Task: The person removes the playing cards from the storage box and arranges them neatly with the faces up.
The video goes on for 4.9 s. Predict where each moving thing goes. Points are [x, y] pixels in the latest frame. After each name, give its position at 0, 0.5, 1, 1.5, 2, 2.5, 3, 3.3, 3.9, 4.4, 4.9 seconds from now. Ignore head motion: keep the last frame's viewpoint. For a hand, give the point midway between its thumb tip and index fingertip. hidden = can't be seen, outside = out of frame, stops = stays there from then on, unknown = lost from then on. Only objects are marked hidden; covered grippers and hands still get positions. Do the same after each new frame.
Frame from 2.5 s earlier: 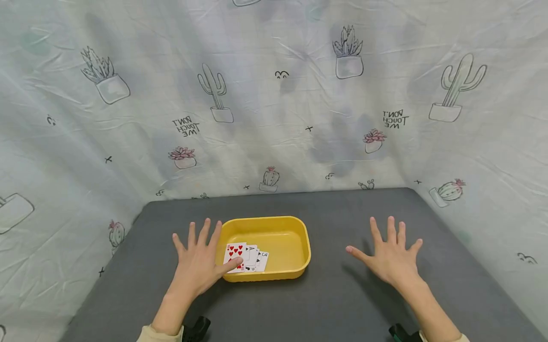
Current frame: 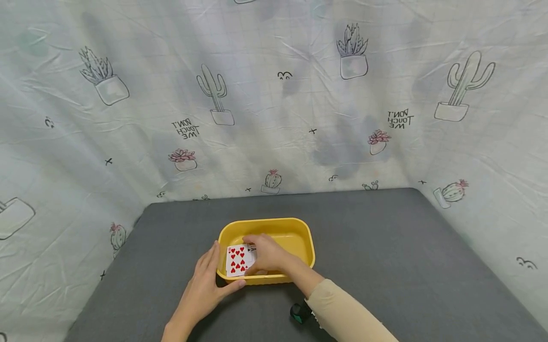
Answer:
eight of hearts card: [237, 260] [237, 260] [237, 260] [243, 253] [261, 245] [312, 222] [337, 245] [327, 255] [323, 256] stops
right hand: [239, 260] [238, 258] [237, 258] [243, 252] [263, 245] [316, 225] [341, 244] [331, 253] [326, 254] [302, 237] [253, 251]

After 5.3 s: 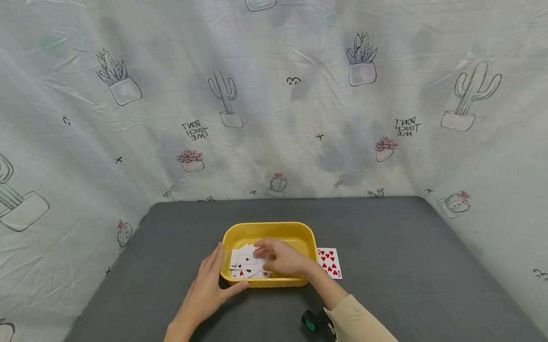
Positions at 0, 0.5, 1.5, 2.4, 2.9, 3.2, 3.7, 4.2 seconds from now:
ace of clubs card: [247, 259] [249, 266] [239, 270] [247, 263] [246, 259] [246, 257] [255, 250] [279, 237]
right hand: [254, 259] [256, 263] [244, 268] [247, 259] [248, 256] [249, 255] [258, 248] [283, 237]

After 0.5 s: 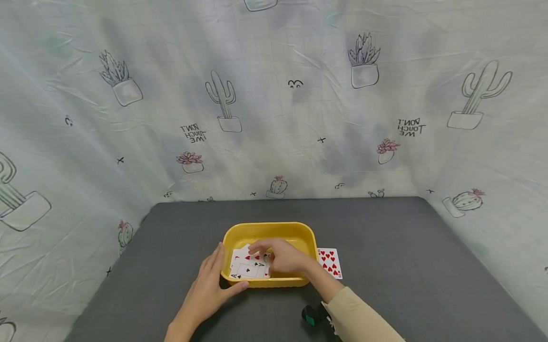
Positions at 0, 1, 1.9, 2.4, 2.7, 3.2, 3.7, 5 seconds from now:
ace of clubs card: [247, 268] [240, 271] [247, 262] [246, 258] [246, 256] [255, 250] [279, 237] [351, 260]
right hand: [256, 265] [244, 270] [247, 261] [248, 258] [248, 256] [257, 250] [283, 239] [357, 262]

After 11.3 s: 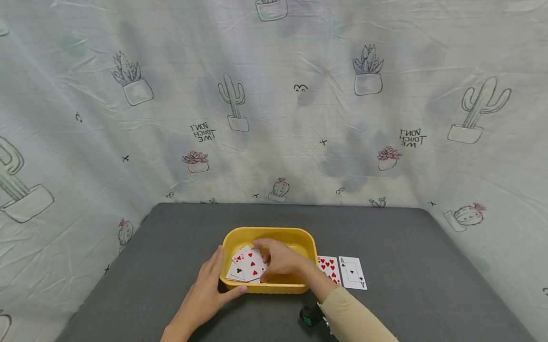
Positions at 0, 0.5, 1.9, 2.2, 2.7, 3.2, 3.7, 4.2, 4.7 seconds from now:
three of hearts card: [253, 264] [253, 263] [273, 251] [298, 253] [352, 258] [377, 271] [376, 274] stops
right hand: [252, 264] [251, 263] [275, 253] [300, 254] [356, 261] [382, 272] [380, 275] [381, 275] [358, 256]

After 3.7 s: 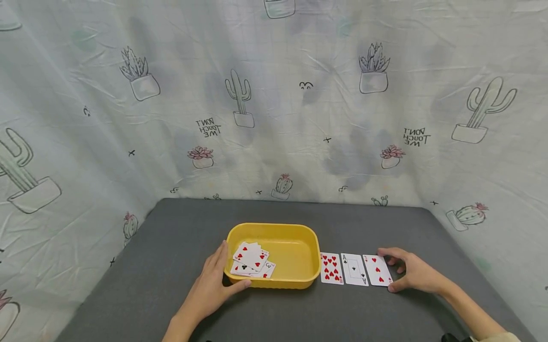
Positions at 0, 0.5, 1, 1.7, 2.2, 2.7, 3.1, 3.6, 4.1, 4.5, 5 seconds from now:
right hand: [382, 271] [383, 271] [361, 252] [265, 249] [256, 263] stops

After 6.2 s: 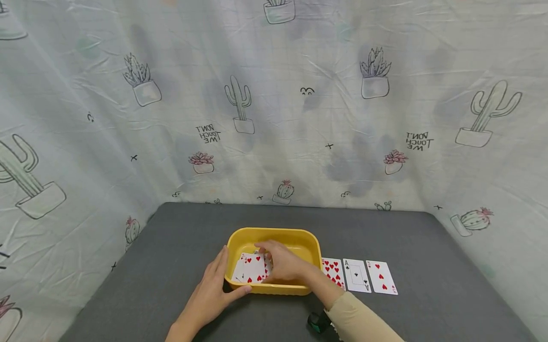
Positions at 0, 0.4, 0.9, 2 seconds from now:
four of hearts card: [256, 267] [255, 265] [257, 260] [376, 264]
right hand: [253, 266] [255, 264] [258, 258] [381, 265]

